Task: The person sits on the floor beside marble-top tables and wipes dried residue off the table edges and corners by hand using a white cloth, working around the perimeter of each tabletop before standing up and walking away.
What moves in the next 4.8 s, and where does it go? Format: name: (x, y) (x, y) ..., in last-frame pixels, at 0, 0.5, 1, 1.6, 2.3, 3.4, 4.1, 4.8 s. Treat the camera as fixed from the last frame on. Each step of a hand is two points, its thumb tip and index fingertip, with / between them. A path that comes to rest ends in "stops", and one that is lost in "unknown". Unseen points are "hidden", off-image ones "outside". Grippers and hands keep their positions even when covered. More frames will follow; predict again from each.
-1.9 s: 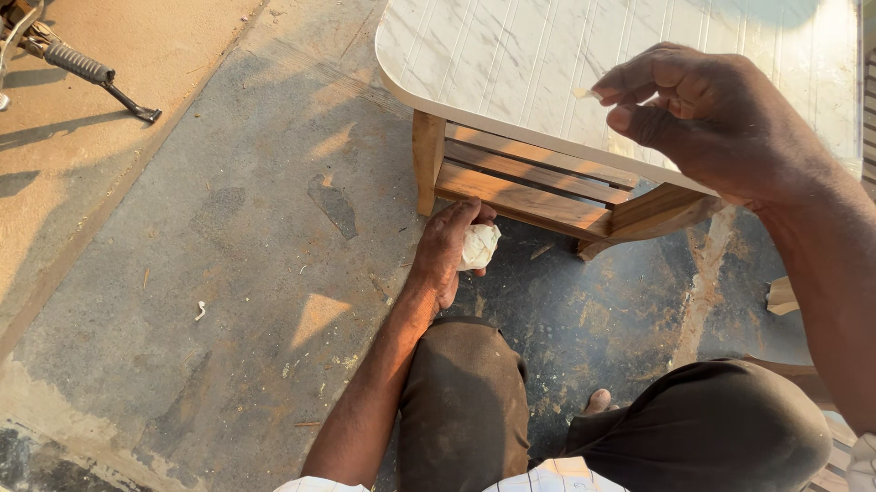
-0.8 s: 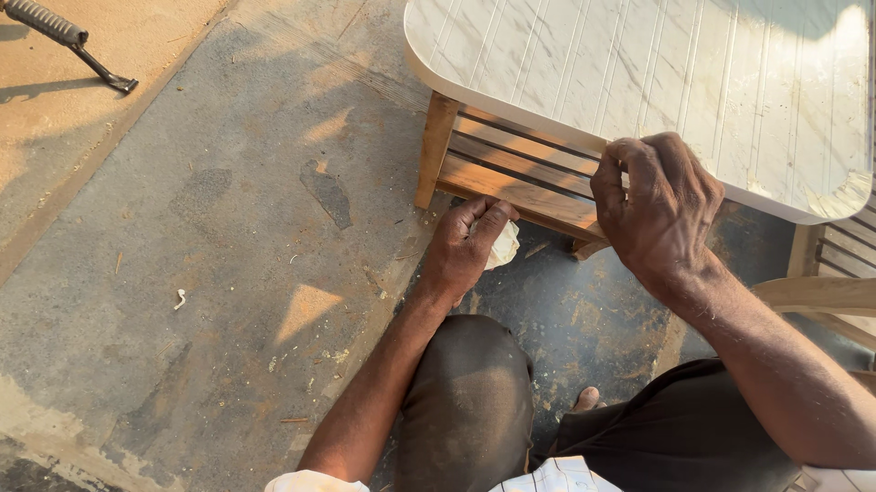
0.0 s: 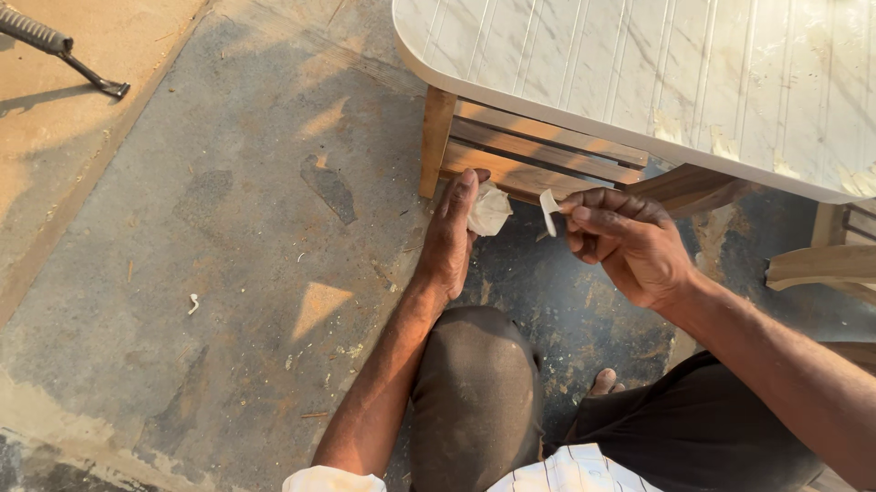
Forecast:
crumpled ball of white masking tape: (489, 209) (522, 214) (576, 252) (550, 182) (561, 184) (535, 252) (534, 261) (520, 273)
strip of masking tape: (667, 127) (667, 127) (667, 127) (661, 166) (655, 208) hidden hidden hidden
left hand: (463, 182)/(485, 173) (513, 239)/(524, 183) (604, 202)/(585, 211) (549, 121)/(556, 161) (554, 120)/(567, 163) (545, 209)/(539, 226) (535, 218)/(540, 233) (520, 230)/(526, 247)
right hand: (578, 219)/(566, 220) (564, 220)/(550, 219) (677, 173)/(663, 144) (647, 139)/(639, 130) (666, 239)/(653, 208) (620, 172)/(649, 149) (667, 190)/(679, 184) (627, 193)/(616, 198)

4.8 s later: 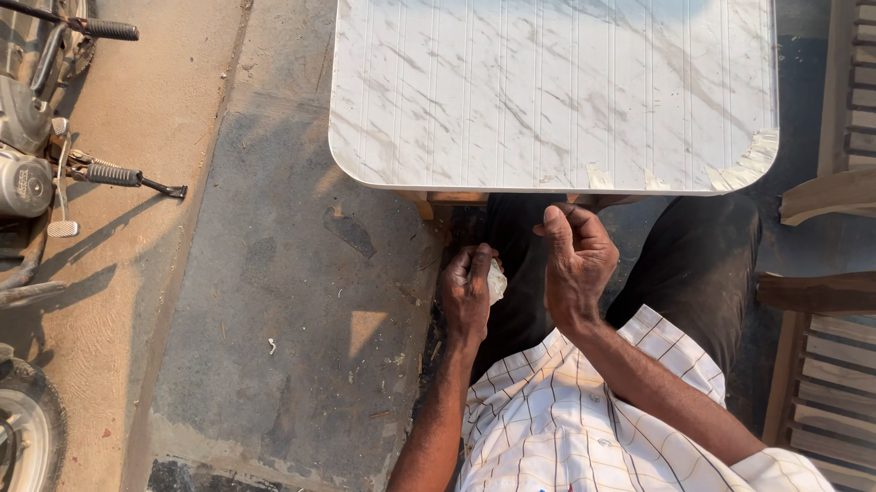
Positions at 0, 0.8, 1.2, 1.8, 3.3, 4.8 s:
crumpled ball of white masking tape: (494, 282) (463, 229) stops
left hand: (485, 248)/(497, 258) (446, 186)/(460, 185) (447, 181)/(461, 184) (446, 180)/(460, 186) (448, 180)/(462, 179) (449, 182)/(464, 187)

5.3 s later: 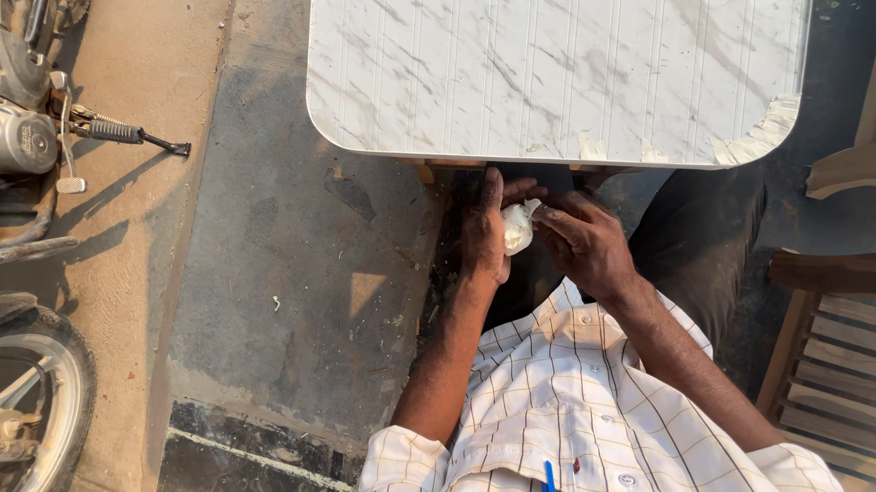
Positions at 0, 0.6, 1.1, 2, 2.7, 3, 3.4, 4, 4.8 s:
crumpled ball of white masking tape: (516, 228) (556, 250) (533, 211) (525, 196) (494, 210) (516, 205) (526, 216) (565, 233) (556, 231)
strip of masking tape: (591, 146) (591, 146) hidden hidden hidden (589, 180) (590, 186) hidden hidden
left hand: (491, 180)/(529, 189) (538, 196)/(579, 178) (518, 154)/(545, 165) (514, 146)/(533, 166) (484, 159)/(502, 169) (506, 159)/(524, 177) (502, 202)/(506, 168) (540, 200)/(555, 184) (538, 174)/(575, 177)
right hand: (543, 228)/(540, 212) (567, 257)/(554, 217) (592, 150)/(581, 124) (605, 146)/(597, 133) (564, 197)/(571, 184) (583, 213)/(583, 196) (614, 225)/(596, 200) (573, 260)/(604, 232) (659, 144)/(647, 141)

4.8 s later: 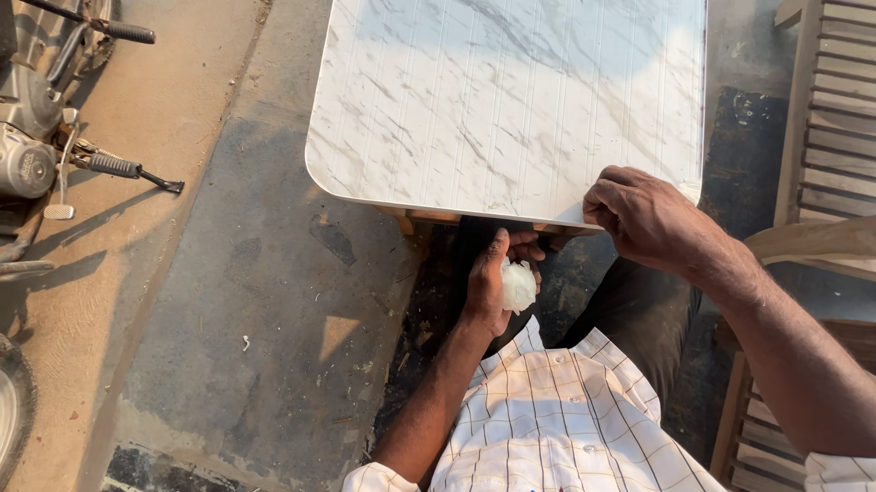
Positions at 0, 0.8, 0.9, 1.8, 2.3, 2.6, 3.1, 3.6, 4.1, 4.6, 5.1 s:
crumpled ball of white masking tape: (516, 286) (521, 290) (533, 280) (537, 305) (527, 302) (475, 280) (521, 283) (514, 289) (522, 290) (526, 312) (497, 299)
strip of masking tape: hidden (611, 243) hidden hidden hidden (540, 285) hidden hidden hidden hidden hidden
left hand: (500, 233)/(534, 238) (501, 242)/(534, 245) (498, 244)/(532, 238) (539, 262)/(551, 268) (515, 253)/(538, 262) (441, 243)/(473, 237) (476, 248)/(522, 253) (461, 250)/(507, 241) (469, 259)/(516, 237) (471, 258)/(532, 253) (463, 246)/(500, 243)
right hand: (600, 213)/(590, 210) (609, 249)/(600, 245) (585, 288)/(565, 279) (597, 238)/(599, 239) (568, 261)/(566, 235) (574, 289)/(556, 281) (516, 311)/(551, 273) (524, 315)/(533, 284) (543, 297)/(550, 292) (557, 284)/(554, 265) (578, 240)/(602, 221)

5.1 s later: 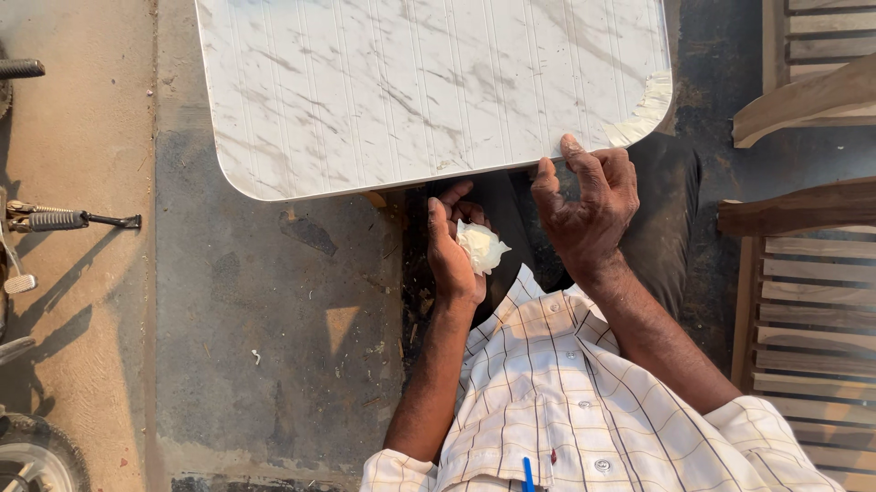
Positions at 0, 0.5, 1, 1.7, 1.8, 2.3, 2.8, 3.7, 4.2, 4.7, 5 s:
crumpled ball of white masking tape: (480, 247) (493, 253) (488, 256) (489, 261) (493, 256) (510, 238) (526, 215) (529, 215) (530, 214) (526, 217) (522, 220)
strip of masking tape: hidden hidden hidden hidden hidden hidden hidden hidden (650, 92) (647, 102) (655, 114)
left hand: (431, 202)/(470, 187) (448, 207)/(484, 196) (445, 209)/(479, 199) (450, 207)/(491, 199) (453, 204)/(495, 194) (481, 180)/(509, 201) (517, 155)/(534, 177) (519, 155)/(537, 183) (516, 155)/(539, 184) (512, 159)/(535, 187) (503, 161)/(529, 179)
right hand: (549, 164)/(570, 137) (563, 168)/(566, 149) (547, 170)/(550, 171) (546, 165)/(542, 166) (536, 181)/(534, 174) (595, 225)/(591, 209) (653, 78)/(644, 62) (664, 72)/(654, 77) (664, 88)/(658, 76) (667, 98)/(664, 95) (728, 85)/(704, 94)

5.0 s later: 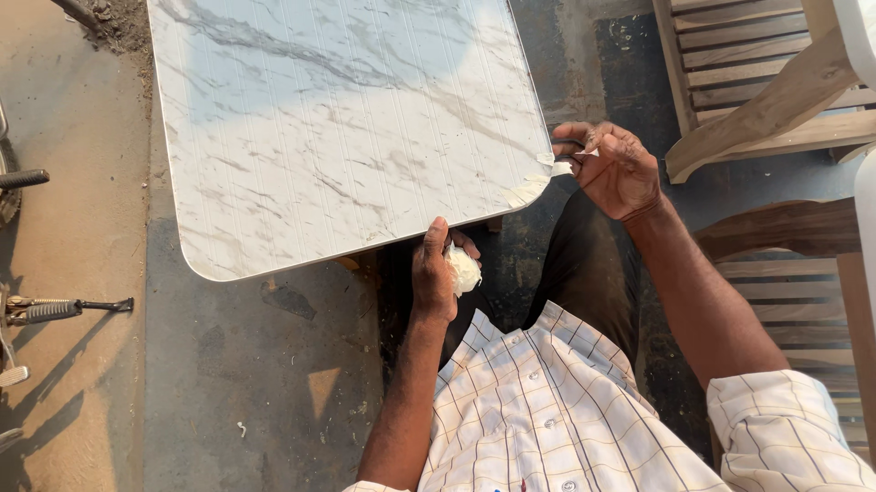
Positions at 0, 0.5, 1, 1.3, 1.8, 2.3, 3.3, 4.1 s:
crumpled ball of white masking tape: (463, 271) (456, 276) (478, 296) (499, 261) (496, 264) (509, 277) (496, 260) (495, 260)
strip of masking tape: (558, 168) (550, 171) (514, 230) (516, 239) (522, 256) hidden hidden hidden
left hand: (436, 221)/(466, 233) (423, 228)/(454, 235) (453, 243)/(484, 239) (455, 224)/(492, 224) (458, 233)/(488, 229) (475, 236)/(502, 242) (466, 211)/(496, 210) (469, 215)/(498, 213)
right hand: (610, 140)/(595, 148) (546, 177)/(537, 181) (518, 228)/(521, 213) (502, 281)/(519, 233) (567, 253)/(532, 255) (517, 275)/(528, 255) (544, 162)/(539, 154) (575, 139)/(571, 138)

